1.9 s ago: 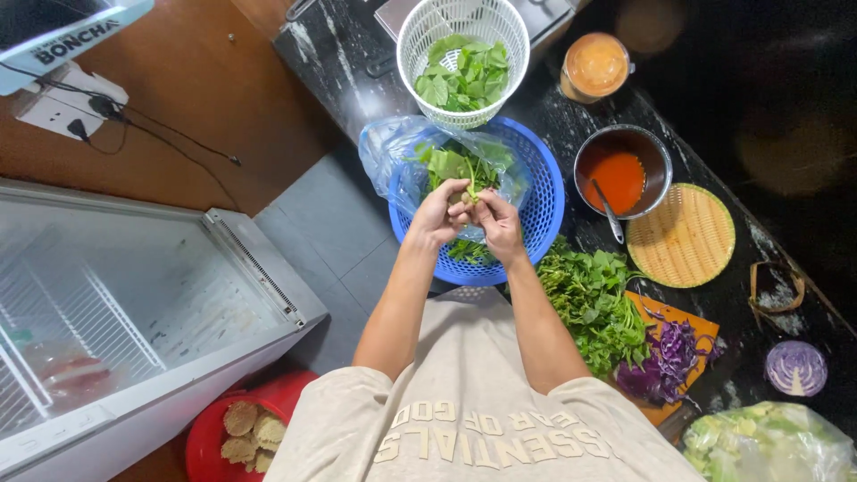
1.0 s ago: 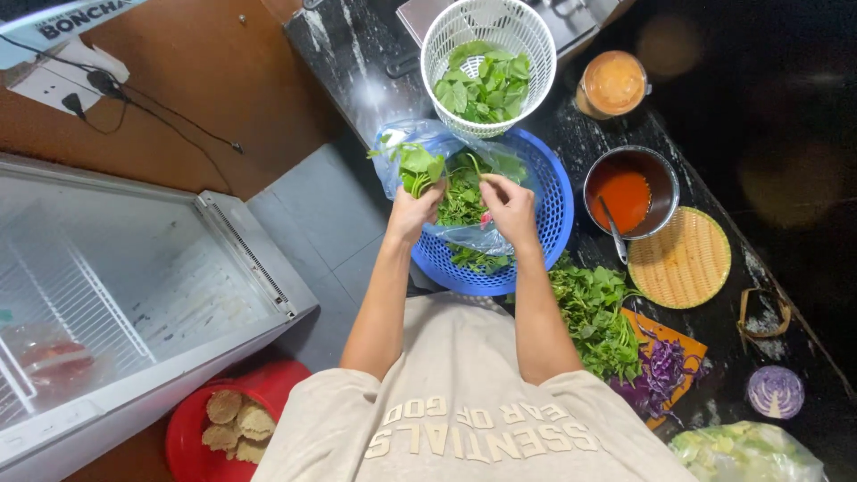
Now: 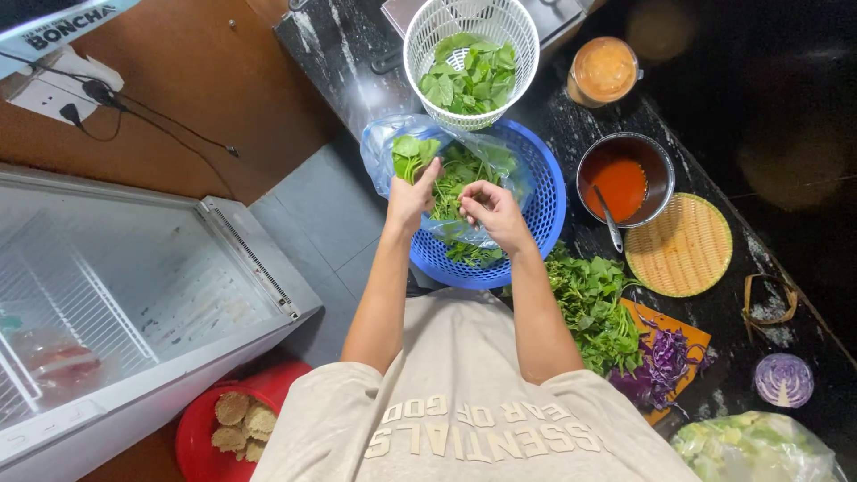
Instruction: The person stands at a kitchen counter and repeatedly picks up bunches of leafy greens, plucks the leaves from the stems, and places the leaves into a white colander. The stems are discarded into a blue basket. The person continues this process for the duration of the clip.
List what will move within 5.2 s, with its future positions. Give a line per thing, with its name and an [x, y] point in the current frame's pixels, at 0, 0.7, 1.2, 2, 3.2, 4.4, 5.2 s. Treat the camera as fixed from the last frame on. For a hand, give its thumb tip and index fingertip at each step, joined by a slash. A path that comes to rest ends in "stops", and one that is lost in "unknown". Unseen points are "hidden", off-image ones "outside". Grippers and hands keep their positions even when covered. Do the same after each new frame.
small bunch of leafy greens: [414, 158] [444, 164] [447, 164] [459, 221] [455, 169] [477, 144] [462, 142]
left hand: [437, 162]/[439, 170] [461, 178]/[460, 168] [463, 179]/[459, 172] [451, 226]/[450, 209] [455, 184]/[459, 184] [477, 156]/[480, 162] [443, 136]/[447, 138]
right hand: [464, 202]/[463, 200] [480, 200]/[477, 193] [468, 196]/[468, 199] [475, 232]/[476, 223] [475, 184]/[482, 181] [508, 166]/[502, 163] [483, 179]/[493, 179]

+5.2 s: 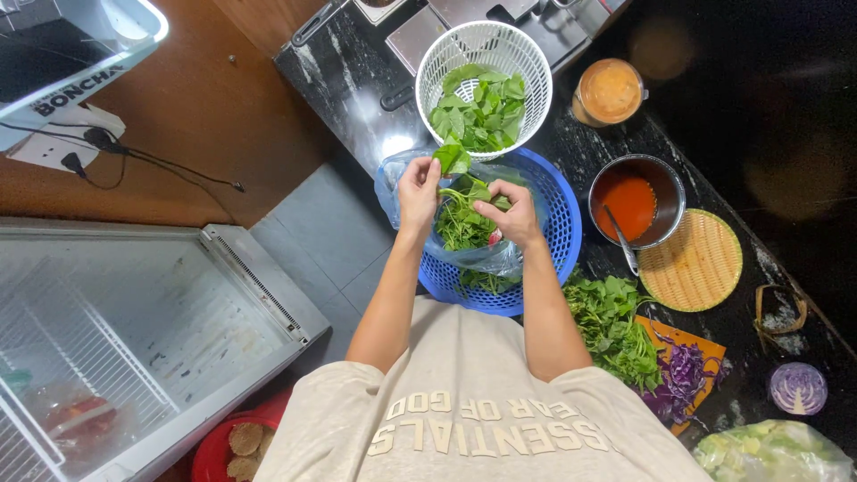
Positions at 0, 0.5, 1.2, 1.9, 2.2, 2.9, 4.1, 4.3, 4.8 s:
small bunch of leafy greens: [455, 166] [466, 181] [462, 196] [480, 197] [478, 192] [456, 194] [470, 165] [462, 165] [451, 164]
left hand: [437, 161]/[441, 162] [460, 179]/[456, 173] [448, 196]/[452, 192] [464, 191]/[459, 189] [466, 195]/[463, 192] [458, 192]/[448, 189] [445, 173]/[452, 160] [446, 175]/[443, 170] [439, 169]/[445, 159]
right hand: [479, 201]/[488, 200] [471, 194]/[472, 180] [460, 201]/[458, 184] [500, 175]/[504, 184] [493, 180]/[492, 186] [466, 205]/[470, 197] [499, 173]/[495, 182] [476, 187]/[468, 186] [455, 200]/[450, 208]

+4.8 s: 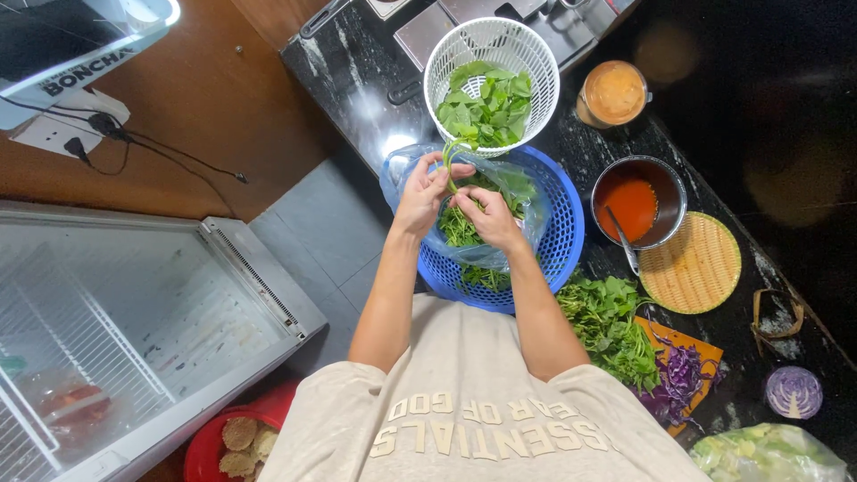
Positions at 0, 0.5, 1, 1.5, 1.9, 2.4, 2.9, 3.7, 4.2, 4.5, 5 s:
small bunch of leafy greens: [454, 163] [470, 164] [457, 160] [473, 172] [449, 166] [452, 172] [435, 166] [442, 192] [455, 184] [471, 234] [482, 261]
left hand: [442, 167]/[448, 158] [468, 186]/[470, 182] [455, 179]/[447, 162] [457, 177]/[457, 175] [446, 167]/[442, 173] [449, 177]/[446, 175] [443, 168]/[444, 165] [459, 184]/[456, 176] [463, 198]/[445, 204] [453, 254]/[448, 241] [466, 283]/[474, 265]
right hand: [457, 200]/[452, 207] [472, 185]/[474, 182] [470, 194]/[474, 189] [457, 195]/[459, 183] [465, 186]/[468, 186] [451, 194]/[458, 175] [444, 198]/[445, 198] [458, 188]/[460, 186] [488, 185]/[491, 183] [479, 243]/[482, 234] [480, 274]/[485, 261]

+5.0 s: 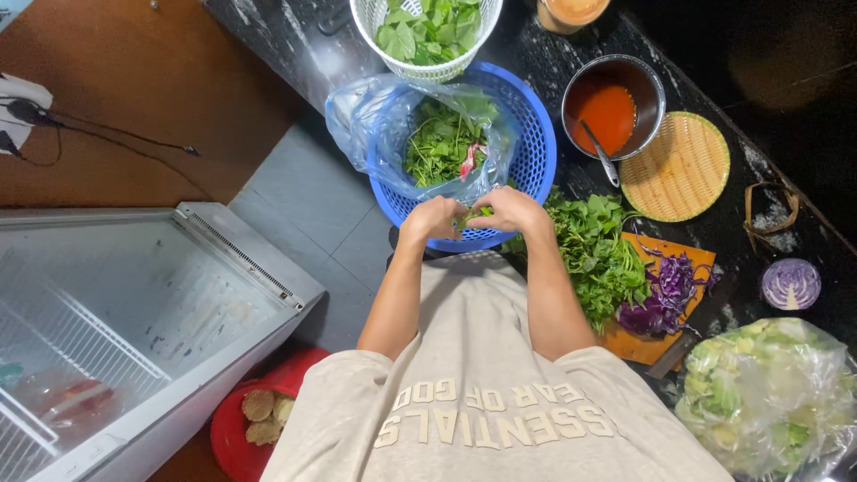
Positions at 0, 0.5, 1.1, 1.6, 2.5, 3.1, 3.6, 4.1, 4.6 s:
large bunch of leafy greens: hidden hidden hidden hidden [621, 248] [656, 267] [616, 285] [600, 248] [542, 191]
left hand: [457, 240]/[464, 220] [485, 192]/[482, 186] [434, 123]/[434, 119] [513, 172]/[511, 173] [571, 254]/[577, 248] [613, 271]/[606, 267] [621, 308]/[622, 299] [593, 270]/[593, 248] [555, 209]/[555, 209]
right hand: [470, 228]/[474, 214] [483, 178]/[482, 175] [474, 55]/[498, 34] [527, 137]/[526, 132] [632, 269]/[625, 269] [647, 286]/[635, 284] [638, 307]/[635, 300] [615, 263]/[614, 261] [566, 223]/[574, 205]

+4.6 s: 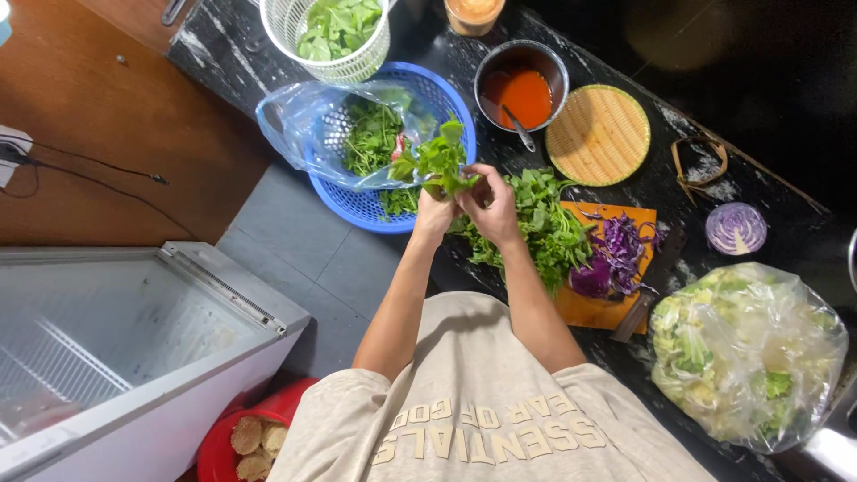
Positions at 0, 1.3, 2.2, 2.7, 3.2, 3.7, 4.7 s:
large bunch of leafy greens: [439, 161] [302, 102] [318, 99] [326, 101] [335, 98] [329, 90] [322, 82]
left hand: [463, 180]/[464, 180] [330, 120]/[329, 119] [329, 120]/[337, 113] [345, 136]/[347, 139] [351, 128]/[354, 122] [334, 118]/[345, 115] [326, 99]/[335, 97]
right hand: [463, 188]/[468, 169] [349, 126]/[351, 123] [345, 102]/[344, 109] [331, 119]/[327, 106] [341, 104]/[343, 107] [337, 106]/[342, 97] [337, 112]/[337, 112]

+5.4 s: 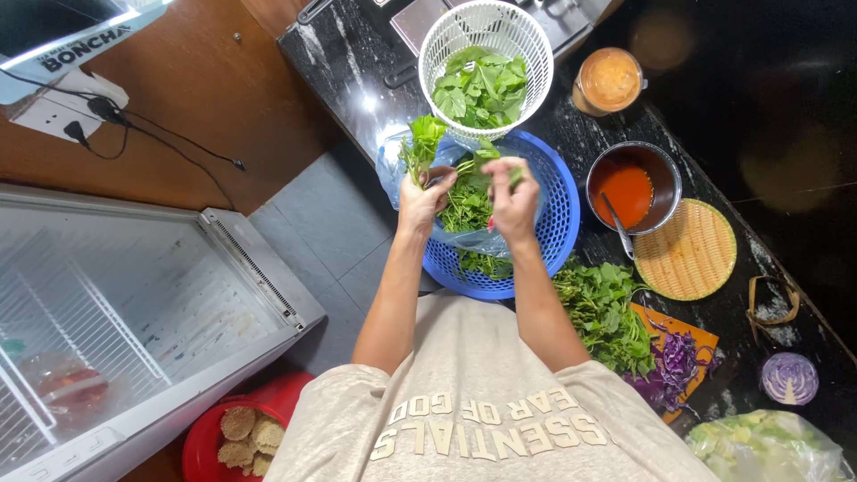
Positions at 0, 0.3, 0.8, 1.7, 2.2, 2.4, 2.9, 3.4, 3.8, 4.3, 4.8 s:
large bunch of leafy greens: [426, 147] [431, 151] [441, 157] [425, 154] [435, 157] [431, 155] [439, 158] [412, 152] [430, 157] [447, 172] [449, 170]
left hand: [454, 176]/[449, 172] [452, 179]/[445, 173] [452, 179]/[441, 165] [449, 179]/[443, 171] [452, 180]/[450, 172] [452, 175]/[447, 176] [454, 172]/[450, 180] [437, 168]/[435, 171] [450, 179]/[442, 183] [452, 200]/[444, 197] [457, 195]/[455, 180]
right hand: [498, 162]/[496, 168] [472, 183]/[474, 170] [470, 195]/[477, 188] [518, 160]/[513, 178] [485, 174]/[492, 162] [468, 191]/[478, 178] [471, 190]/[475, 184] [511, 173]/[510, 181] [498, 168]/[491, 169] [478, 205]/[471, 200] [480, 201]/[481, 200]

